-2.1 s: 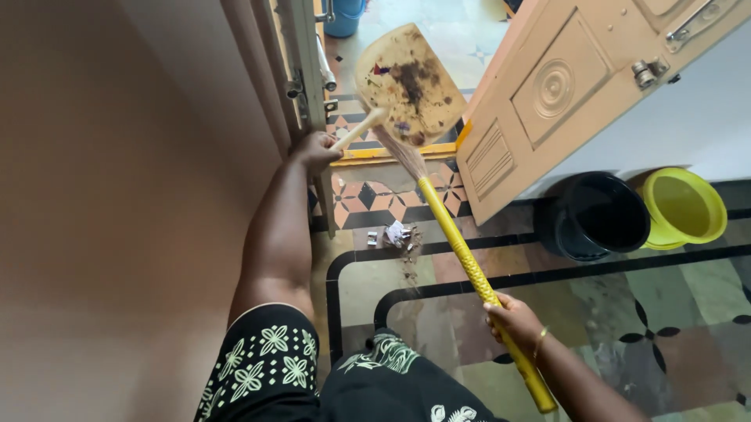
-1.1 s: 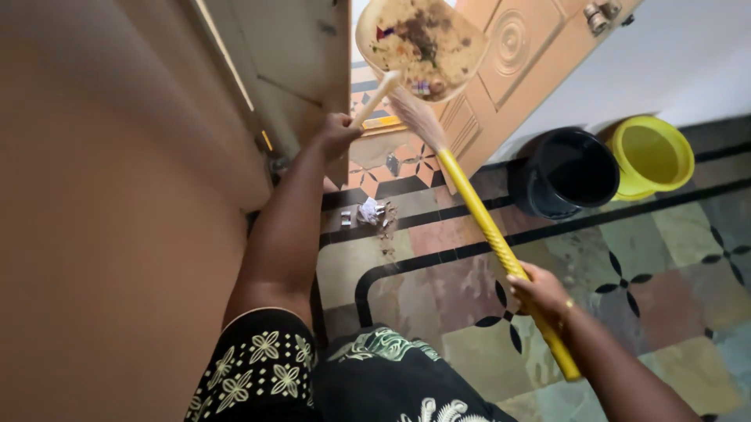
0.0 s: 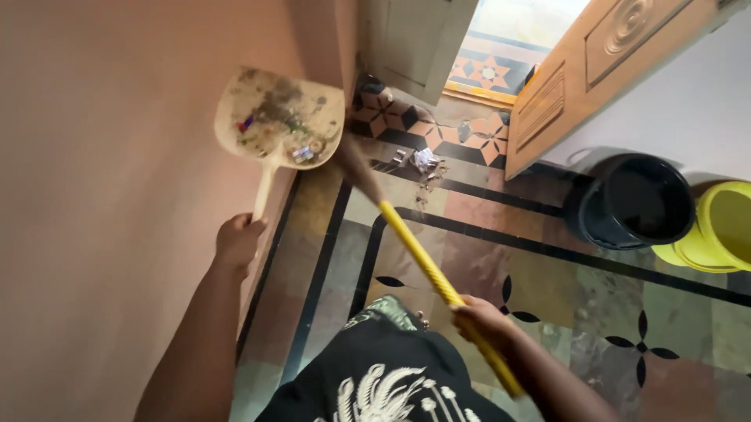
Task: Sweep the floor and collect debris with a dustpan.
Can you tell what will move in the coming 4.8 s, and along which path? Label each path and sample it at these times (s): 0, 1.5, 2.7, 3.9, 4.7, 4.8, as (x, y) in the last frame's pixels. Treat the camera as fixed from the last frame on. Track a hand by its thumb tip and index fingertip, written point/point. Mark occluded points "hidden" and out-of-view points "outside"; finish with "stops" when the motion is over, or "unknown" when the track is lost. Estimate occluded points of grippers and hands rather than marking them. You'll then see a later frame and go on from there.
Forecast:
cream plastic dustpan: (279, 123) (261, 169) (224, 190) (433, 132) outside outside
grass broom with yellow handle: (401, 230) (370, 154) (394, 222) (525, 220) (564, 40) (564, 32)
left hand: (265, 221)/(262, 220) (252, 267)/(256, 267) (217, 302)/(222, 300) (387, 226)/(388, 221) (543, 59)/(545, 63) (546, 48)/(549, 54)
right hand: (451, 308)/(446, 304) (370, 191)/(369, 197) (407, 298)/(407, 290) (559, 339)/(550, 310) (549, 42)/(540, 55) (546, 25)/(539, 40)

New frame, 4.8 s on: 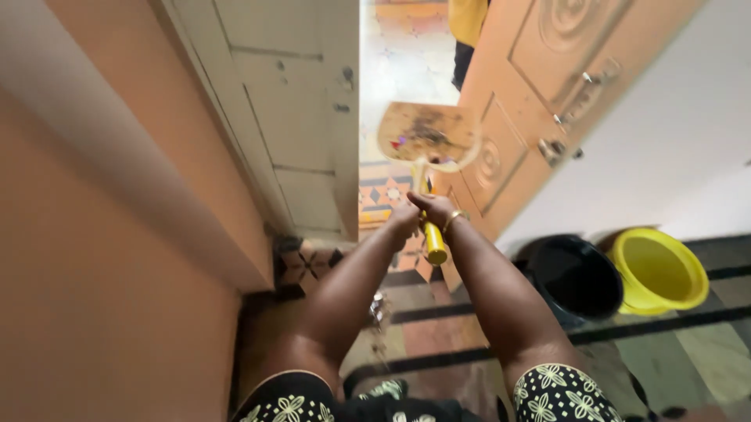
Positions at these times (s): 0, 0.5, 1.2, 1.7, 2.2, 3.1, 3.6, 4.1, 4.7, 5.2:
cream plastic dustpan: (427, 138) (412, 103) (422, 122) (421, 150) (412, 172) (406, 220) (327, 264) (270, 330) (286, 327) (280, 324)
grass broom with yellow handle: (427, 193) (404, 163) (418, 176) (415, 198) (407, 216) (418, 267) (431, 275) (341, 306) (352, 323) (419, 282)
cream panelled door leaf with slide bolt: (291, 105) (257, 42) (258, 68) (248, 141) (216, 154) (232, 194) stops
left hand: (420, 206)/(426, 207) (355, 131)/(357, 120) (343, 132)/(342, 101) (280, 189)/(256, 161) (211, 192)/(185, 180) (423, 279)/(425, 278) (334, 337)/(333, 332) outside/(257, 417) (262, 416)/(264, 411) (268, 410)/(269, 407)
right hand: (410, 195)/(411, 202) (392, 164)/(396, 170) (401, 183)/(404, 188) (409, 214)/(413, 218) (410, 238)/(412, 242) (409, 292)/(407, 288) (464, 376)/(466, 339) (382, 377)/(380, 348) (405, 403)/(396, 375) (524, 381)/(501, 342)

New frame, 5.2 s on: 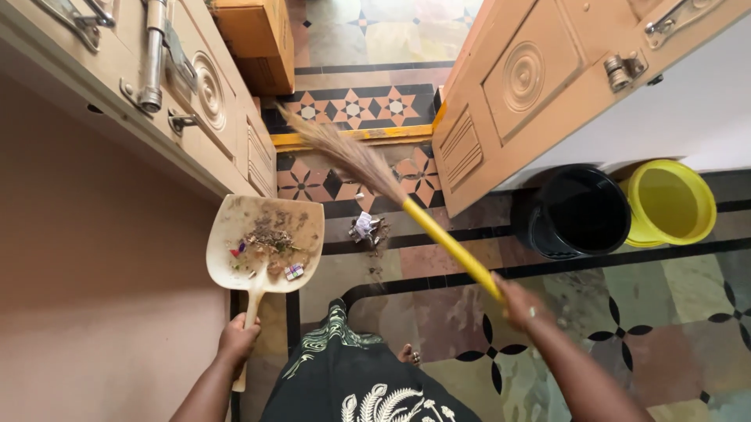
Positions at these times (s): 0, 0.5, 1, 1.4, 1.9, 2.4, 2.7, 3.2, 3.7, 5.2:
cream plastic dustpan: (265, 247) (265, 265) (296, 248) (295, 268) (273, 286) (269, 315) (272, 306) (359, 281) (462, 205) (464, 58)
grass broom with yellow handle: (413, 209) (476, 244) (477, 256) (504, 244) (520, 249) (509, 314) (573, 386) (564, 376) (603, 349) (726, 263)
peach panelled door leaf with handle: (530, 80) (530, 80) (530, 80) (530, 80) (530, 80) (530, 80) (530, 80) (530, 80) (530, 80) (579, 58)
left hand: (258, 328)/(259, 325) (271, 343)/(271, 338) (301, 331)/(300, 324) (308, 345)/(307, 340) (292, 366)/(290, 362) (285, 396)/(281, 390) (288, 385)/(284, 383) (378, 353)/(372, 349) (502, 264)/(487, 264) (562, 91)/(489, 101)
right hand: (508, 310)/(491, 273) (592, 342)/(561, 307) (544, 340)/(539, 314) (556, 336)/(560, 313) (575, 345)/(581, 325) outside/(591, 414) outside outside outside outside

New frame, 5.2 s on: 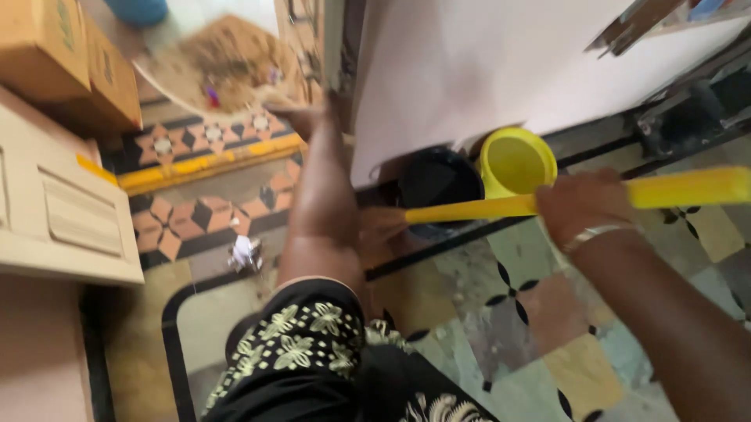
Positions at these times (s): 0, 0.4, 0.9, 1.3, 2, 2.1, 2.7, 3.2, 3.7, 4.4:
cream plastic dustpan: (218, 73) (141, 117) (120, 224) (164, 379) outside outside (159, 417) (166, 275) (79, 109) outside
grass broom with yellow handle: (452, 212) (471, 244) (466, 232) (400, 219) (391, 237) (390, 229) (413, 252) (412, 235) (394, 158) (336, 138)
peach panelled door leaf with handle: (323, 59) (286, 126) (294, 138) (294, 138) (294, 138) (294, 138) (294, 138) (294, 138) (294, 138) outside
left hand: (329, 90)/(267, 109) (258, 125)/(195, 148) (229, 259)/(180, 262) (264, 384)/(234, 396) outside outside outside (241, 329)/(230, 322) (180, 149)/(166, 146) (130, 25)/(111, 19)
right hand: (560, 215)/(559, 208) (649, 296)/(650, 275) (617, 317)/(618, 303) (457, 282)/(462, 285) (456, 296)/(457, 284) (450, 291)/(453, 280) (490, 306)/(490, 298) (519, 269)/(513, 252) (493, 111)/(485, 107) (444, 94)/(423, 76)

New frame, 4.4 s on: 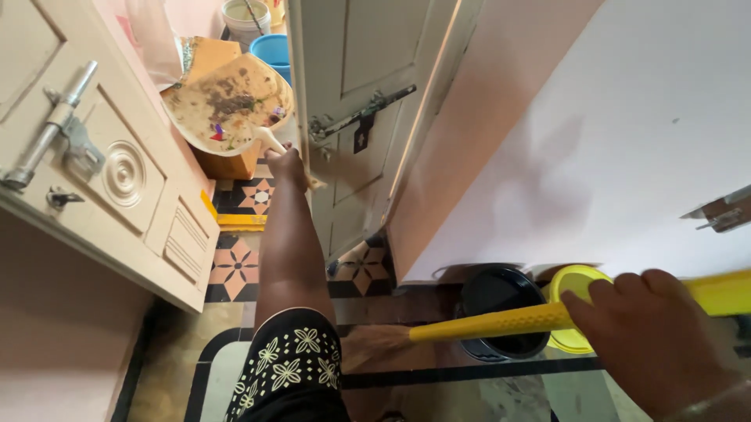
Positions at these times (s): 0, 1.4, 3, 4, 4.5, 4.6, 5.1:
cream plastic dustpan: (231, 108) (317, 175) outside outside outside outside outside
grass broom with yellow handle: (464, 327) (477, 366) outside outside (409, 335) (409, 345) (419, 365)
peach panelled door leaf with handle: (364, 123) (424, 150) (428, 293) stops
left hand: (291, 149)/(279, 142) (387, 195)/(377, 202) outside outside outside outside outside
right hand: (609, 332)/(580, 297) (541, 325)/(548, 330) (745, 380)/(739, 366) outside outside/(470, 405) (469, 411)/(469, 394) outside/(519, 396)

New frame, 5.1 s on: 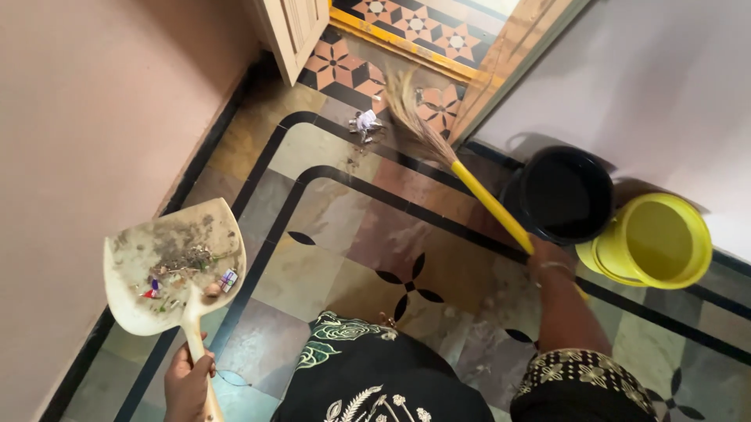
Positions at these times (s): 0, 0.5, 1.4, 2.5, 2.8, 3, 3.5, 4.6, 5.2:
cream plastic dustpan: (176, 270) (151, 262) (154, 276) (185, 288) (229, 280) (263, 257) (309, 220) (319, 225) (313, 219)
grass broom with yellow handle: (460, 170) (441, 191) (435, 233) (456, 231) (424, 187) (410, 171) (411, 173) (426, 195) (380, 217)
left hand: (211, 353)/(206, 333) (176, 348)/(175, 327) (188, 353)/(184, 340) (209, 364)/(207, 353) (238, 343)/(233, 333) (273, 306)/(263, 300) (308, 256)/(302, 249) (302, 267)/(300, 259) (298, 256)/(299, 251)
right hand: (533, 257)/(531, 233) (482, 273)/(490, 259) (460, 336)/(465, 325) (469, 305)/(467, 294) (437, 245)/(445, 238) (427, 219)/(439, 209) (424, 214)/(430, 200) (463, 251)/(463, 228) (413, 269)/(414, 249)

